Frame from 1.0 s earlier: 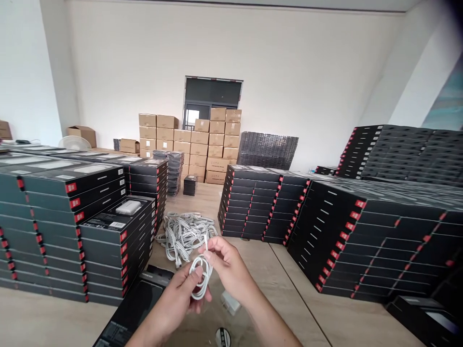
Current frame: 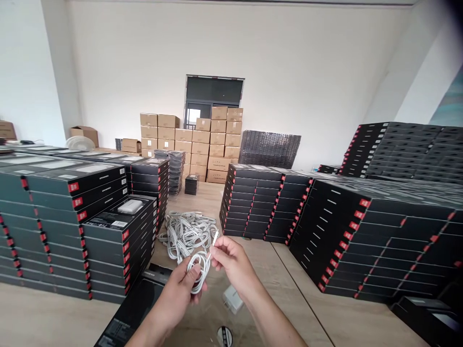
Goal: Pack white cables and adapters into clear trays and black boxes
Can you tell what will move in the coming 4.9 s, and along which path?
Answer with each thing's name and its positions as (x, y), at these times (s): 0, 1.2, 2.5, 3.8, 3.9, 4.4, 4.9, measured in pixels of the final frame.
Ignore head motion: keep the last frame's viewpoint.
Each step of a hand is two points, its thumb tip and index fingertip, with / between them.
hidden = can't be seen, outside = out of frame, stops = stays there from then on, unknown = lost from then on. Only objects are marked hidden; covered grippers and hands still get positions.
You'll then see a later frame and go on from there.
coiled white cable: (200, 271) (195, 264) (189, 273) (189, 288) (189, 290) (199, 278) (250, 289)
left hand: (203, 261)/(206, 268) (201, 260)/(200, 271) (194, 263)/(195, 269) (199, 279)/(200, 279) (201, 283)/(199, 284) (204, 266)/(207, 272) (215, 294)/(214, 292)
right hand: (209, 246)/(213, 251) (210, 250)/(210, 258) (209, 263)/(208, 274) (198, 275)/(196, 279) (195, 278)/(196, 283) (218, 238)/(213, 233) (250, 252)/(246, 257)

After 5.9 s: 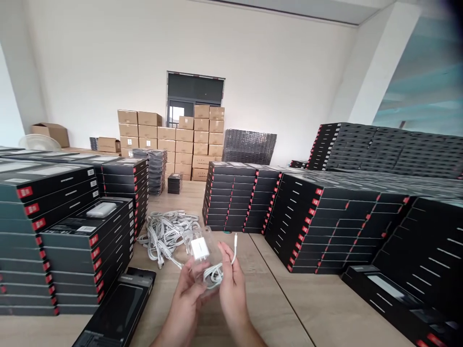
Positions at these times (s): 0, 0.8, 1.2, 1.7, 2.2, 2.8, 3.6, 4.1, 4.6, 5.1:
coiled white cable: (213, 276) (200, 279) (199, 282) (191, 289) (201, 292) (199, 293) (197, 297) (195, 303) (191, 297) (192, 297)
clear tray with white adapter: (203, 258) (193, 259) (191, 263) (189, 274) (194, 272) (192, 273) (192, 276) (191, 279) (186, 276) (188, 277)
left hand: (205, 274)/(197, 258) (199, 270)/(198, 261) (198, 270)/(197, 261) (192, 274)/(192, 249) (199, 275)/(197, 252) (198, 273)/(196, 254) (198, 277)/(197, 250) (197, 280)/(196, 258) (188, 277)/(186, 254) (190, 284)/(191, 258)
right hand: (224, 254)/(219, 243) (211, 270)/(204, 261) (207, 273)/(203, 267) (201, 278)/(192, 274) (211, 260)/(212, 265) (212, 256)/(216, 250) (206, 260)/(201, 248) (204, 266)/(195, 260) (202, 266)/(193, 252) (206, 272)/(194, 254)

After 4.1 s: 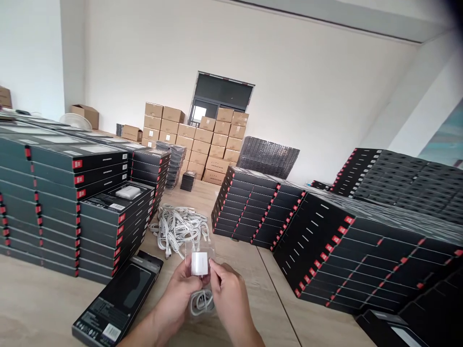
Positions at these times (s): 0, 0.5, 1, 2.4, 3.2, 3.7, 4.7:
coiled white cable: (201, 302) (198, 295) (199, 295) (191, 294) (215, 276) (208, 263) (198, 287)
clear tray with white adapter: (200, 278) (196, 273) (198, 275) (192, 272) (224, 267) (220, 258) (213, 277)
black retail box: (120, 301) (120, 301) (120, 301) (120, 301) (166, 296) (168, 291) (186, 287)
left hand: (207, 280)/(207, 258) (199, 274)/(199, 252) (200, 282)/(203, 258) (190, 277)/(197, 254) (175, 313)/(195, 284) (178, 309)/(191, 266) (185, 301)/(205, 251)
right hand: (213, 268)/(204, 259) (211, 267)/(203, 252) (215, 274)/(205, 254) (205, 284)/(204, 256) (244, 265)/(246, 257) (244, 263)/(246, 252) (220, 288)/(216, 270)

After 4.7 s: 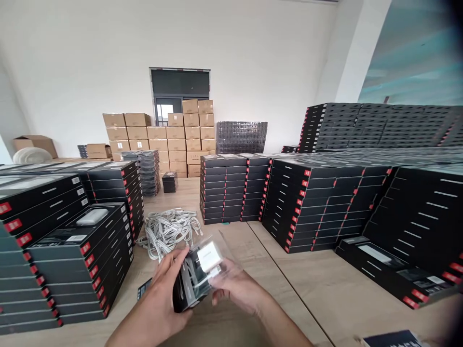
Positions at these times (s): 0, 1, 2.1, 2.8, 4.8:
black retail box: (172, 288) (205, 273) (205, 273) (204, 273) (73, 213)
left hand: (181, 300)/(189, 246) (198, 273)/(206, 254) (189, 258)/(196, 254) (190, 262)/(192, 246) unknown
right hand: (210, 275)/(205, 259) (226, 243)/(217, 242) (219, 256)/(224, 256) (220, 255)/(215, 247) (70, 279)/(105, 215)

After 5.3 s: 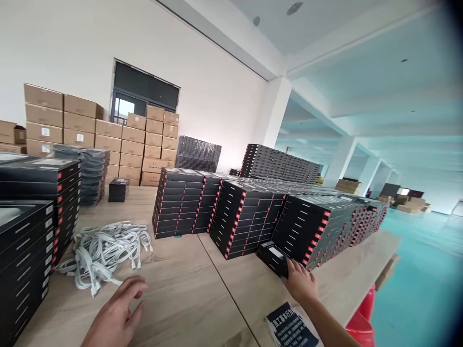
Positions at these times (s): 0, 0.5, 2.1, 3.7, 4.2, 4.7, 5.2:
black retail box: (279, 258) (161, 297) (124, 292) outside stops
clear tray with white adapter: hidden hidden hidden (137, 326) (122, 326) (147, 311) (147, 311)
coiled white cable: hidden hidden hidden hidden hidden (96, 269) (111, 253)
left hand: (140, 300)/(147, 290) (141, 275)/(159, 276) (138, 304)/(146, 257) (121, 316)/(136, 304) (112, 307)/(126, 300) (100, 285)/(106, 270) (102, 265)/(103, 260)
right hand: (283, 268)/(278, 254) (186, 317)/(173, 293) unknown

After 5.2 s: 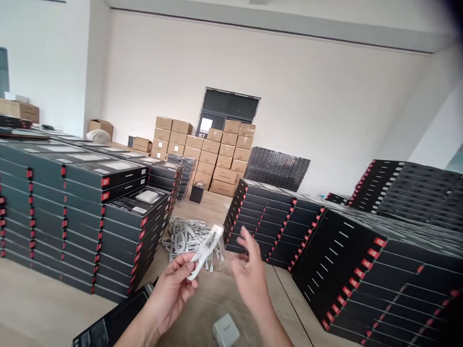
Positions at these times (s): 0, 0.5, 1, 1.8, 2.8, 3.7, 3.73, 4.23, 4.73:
coiled white cable: (203, 254) (206, 279) (216, 273) (209, 282) (205, 290) (199, 280) (199, 280) (201, 285) (201, 285)
left hand: (198, 262)/(197, 256) (208, 279)/(204, 281) (219, 282)/(216, 282) (209, 270)/(209, 287) (207, 270)/(212, 283) (207, 284)/(207, 287) (206, 285)/(207, 288) (211, 279)/(208, 283) (207, 276)/(208, 282)
right hand: (230, 253)/(236, 230) (215, 273)/(208, 270) (233, 250)/(230, 254) (226, 265)/(222, 274) (210, 266)/(209, 279) (207, 273)/(202, 279) (206, 273)/(202, 280) (214, 282)/(215, 299) (217, 286)/(211, 298)

